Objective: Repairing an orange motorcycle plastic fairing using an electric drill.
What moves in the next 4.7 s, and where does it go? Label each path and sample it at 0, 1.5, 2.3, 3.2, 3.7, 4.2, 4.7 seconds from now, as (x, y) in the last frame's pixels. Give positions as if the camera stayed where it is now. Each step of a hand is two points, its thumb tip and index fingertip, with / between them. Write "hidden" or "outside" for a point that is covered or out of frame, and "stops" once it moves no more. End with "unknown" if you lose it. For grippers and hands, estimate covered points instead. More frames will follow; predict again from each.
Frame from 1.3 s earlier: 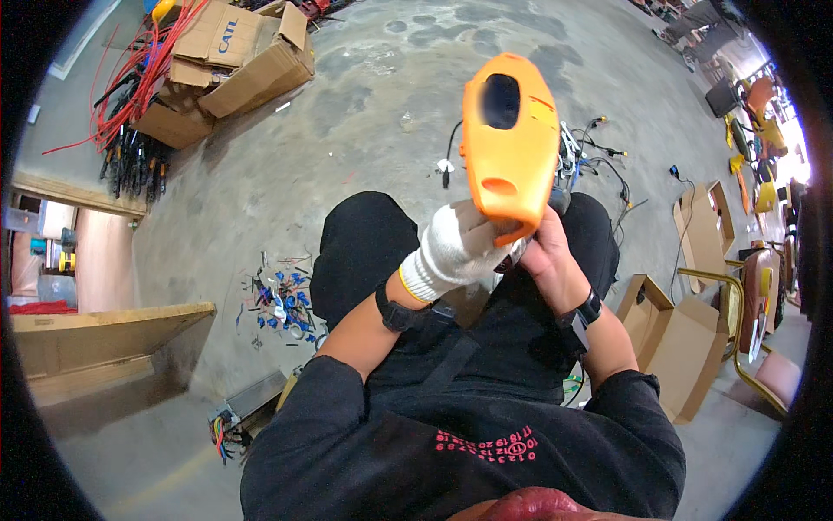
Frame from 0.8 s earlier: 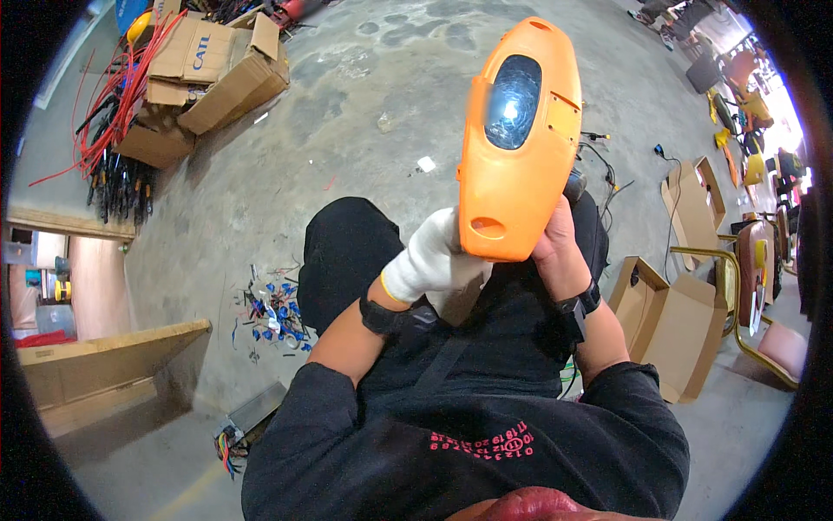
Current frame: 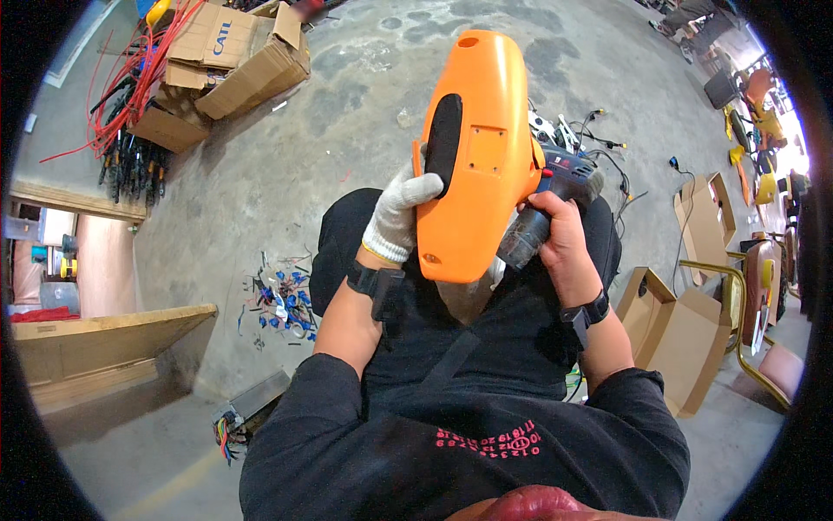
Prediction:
orange plastic motorcycle fairing: (476, 156) (417, 137) (460, 127) (467, 87) (475, 90) (457, 51) (447, 55)
blue cordless drill: (557, 185) (559, 180) (533, 200) (631, 89) (553, 49) (557, 45) (555, 60)
left hand: (438, 184)/(460, 149) (376, 133)/(421, 108) (403, 70)/(441, 62) (427, 127)/(443, 117) (422, 104)/(439, 99) (376, 16)/(426, 27) (422, 47)/(431, 58)
right hand: (533, 195)/(528, 186) (541, 191)/(533, 174) (513, 203)/(500, 200) (601, 91)/(596, 77) (522, 61)/(520, 50) (527, 51)/(517, 46) (525, 67)/(523, 55)

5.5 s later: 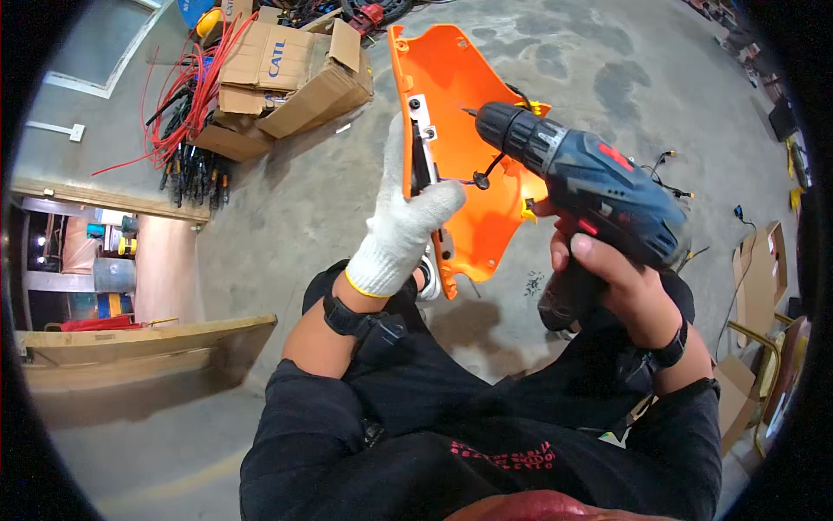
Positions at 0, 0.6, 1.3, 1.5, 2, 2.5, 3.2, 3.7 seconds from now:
orange plastic motorcycle fairing: (458, 159) (466, 125) (464, 130) (463, 131) (466, 129) (464, 131) (480, 133) (489, 139)
blue cordless drill: (599, 202) (585, 229) (577, 242) (573, 248) (577, 247) (575, 248) (584, 262) (585, 237)
left hand: (452, 197)/(424, 142) (465, 212)/(420, 142) (446, 242)/(444, 193) (455, 228)/(453, 179) (461, 229)/(422, 161) (447, 216)/(447, 190) (466, 240)/(421, 143) (473, 225)/(431, 142)
right hand: (579, 234)/(552, 191) (557, 278)/(548, 236) (545, 297)/(546, 269) (541, 301)/(541, 273) (543, 300)/(543, 261) (542, 300)/(541, 259) (566, 289)/(555, 252) (558, 286)/(547, 261)

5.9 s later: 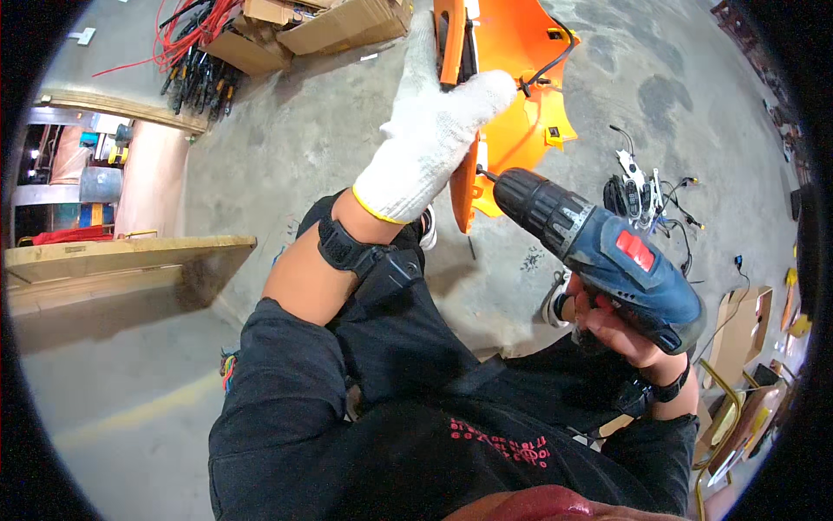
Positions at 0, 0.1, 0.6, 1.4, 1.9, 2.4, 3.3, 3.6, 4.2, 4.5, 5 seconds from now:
orange plastic motorcycle fairing: (510, 65) (513, 68) (521, 80) (532, 99) (524, 83) (497, 91) (530, 130) (533, 130) (533, 148) (535, 150) (548, 118)
blue cordless drill: (614, 263) (615, 264) (606, 274) (589, 287) (604, 274) (640, 232) (666, 213) (666, 213) (635, 214) (638, 218) (630, 221)
left hand: (505, 79)/(475, 29) (515, 86)/(472, 23) (528, 97)/(474, 27) (531, 117)/(504, 43) (517, 103)/(472, 28) (475, 104)/(450, 38) (520, 153)/(495, 64) (523, 155)/(500, 61) (524, 167)/(505, 62) (528, 169)/(507, 61) (518, 155)/(496, 55)
right hand: (590, 326)/(576, 275) (596, 312)/(582, 268) (584, 328)/(580, 291) (570, 319)/(573, 280) (576, 336)/(574, 291) (608, 286)/(607, 214) (636, 252)/(623, 210) (634, 253)/(620, 212) (607, 267)/(604, 204) (609, 269)/(606, 204) (601, 277)/(596, 208)

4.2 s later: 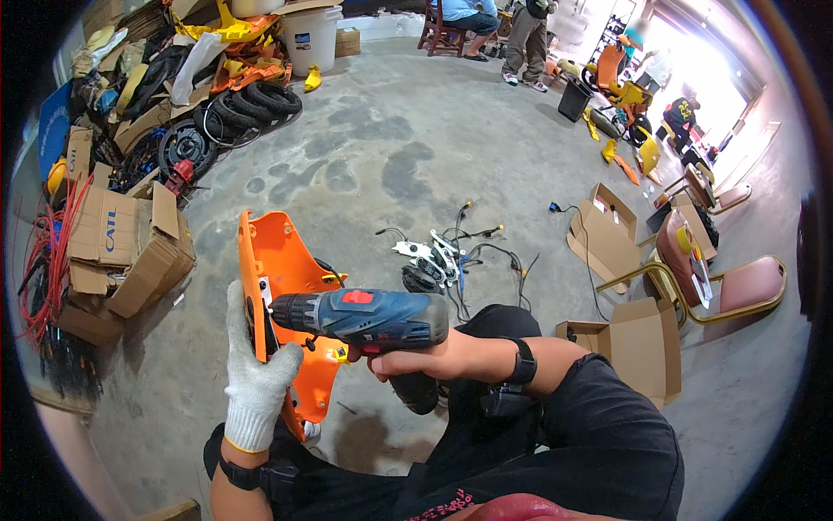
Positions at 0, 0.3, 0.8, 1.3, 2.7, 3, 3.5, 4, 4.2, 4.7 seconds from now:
orange plastic motorcycle fairing: (289, 332) (290, 333) (286, 305) (288, 334) (296, 316) (295, 323) (305, 317) (299, 338) stops
blue cordless drill: (371, 320) (373, 321) (370, 328) (372, 322) (401, 296) (403, 297) (415, 296) (391, 315) (393, 314) (395, 303)
right hand: (378, 368)/(348, 333) (379, 368)/(349, 332) (379, 377)/(344, 340) (382, 369)/(350, 335) (405, 346)/(376, 311) (417, 346)/(386, 322) (416, 349)/(395, 326) (397, 361)/(375, 337) (401, 360)/(372, 332) (399, 354)/(372, 323)

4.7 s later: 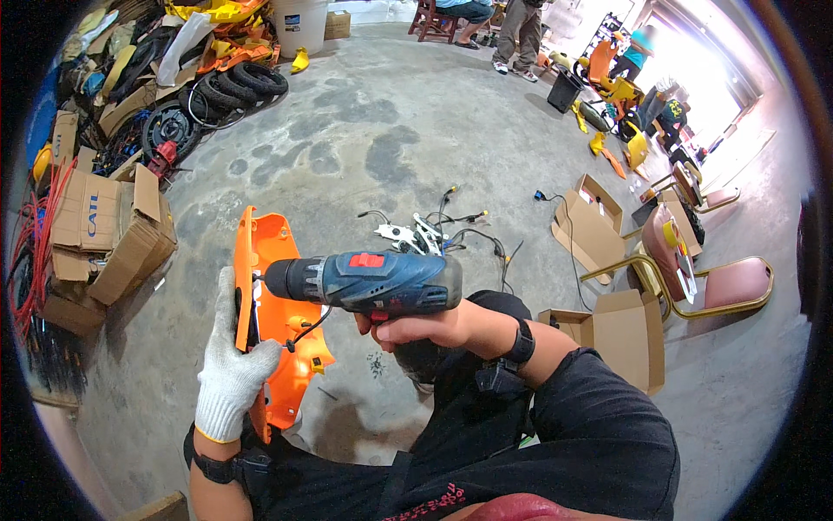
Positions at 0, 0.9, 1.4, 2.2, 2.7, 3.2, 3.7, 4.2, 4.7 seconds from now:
orange plastic motorcycle fairing: (276, 323) (283, 317) (284, 314) (263, 301) (232, 259) (236, 276) (243, 290) (238, 286) (300, 250)
blue cordless drill: (377, 284) (387, 281) (389, 280) (397, 281) (411, 283) (499, 264) (480, 318) (443, 339) (427, 327)
left hand: (271, 346)/(230, 275) (282, 338)/(236, 270) (282, 342)/(241, 271) (249, 297)/(224, 252) (181, 257)/(199, 240) (179, 275)/(203, 249) (188, 282)/(206, 257) (172, 276)/(181, 261) (212, 265)/(218, 255)
right hand: (381, 338)/(354, 305) (399, 335)/(373, 306) (399, 335)/(373, 305) (384, 313)/(362, 282) (393, 285)/(392, 265) (494, 223)/(461, 209) (470, 320)/(471, 312) (455, 351)/(449, 319) (442, 337)/(440, 311)

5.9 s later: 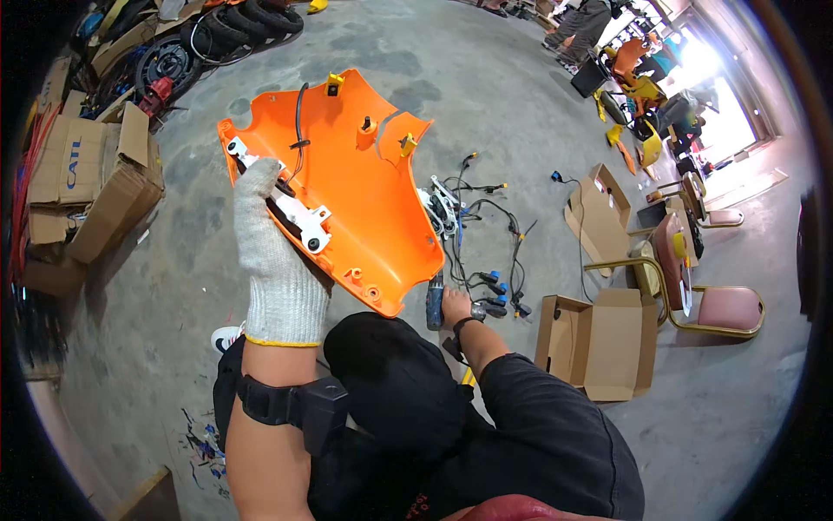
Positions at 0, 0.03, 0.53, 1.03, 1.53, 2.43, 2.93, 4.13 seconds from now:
orange plastic motorcycle fairing: (338, 189) (341, 188) (346, 169) (359, 180) (375, 152) (361, 200) (334, 198) (366, 248)
left hand: (272, 159)/(286, 143) (269, 158)/(283, 143) (270, 152)/(290, 135) (286, 169)/(301, 139) (337, 189)/(333, 162) (294, 172)/(291, 163) (283, 171)/(303, 172) (362, 303)/(344, 264)
right hand: (447, 309)/(449, 284) (447, 310)/(449, 284) (440, 293)/(445, 284) (518, 210)/(500, 191) (387, 267)/(392, 213) (375, 205)/(363, 198) (371, 219)/(354, 209) (397, 279)/(383, 262)

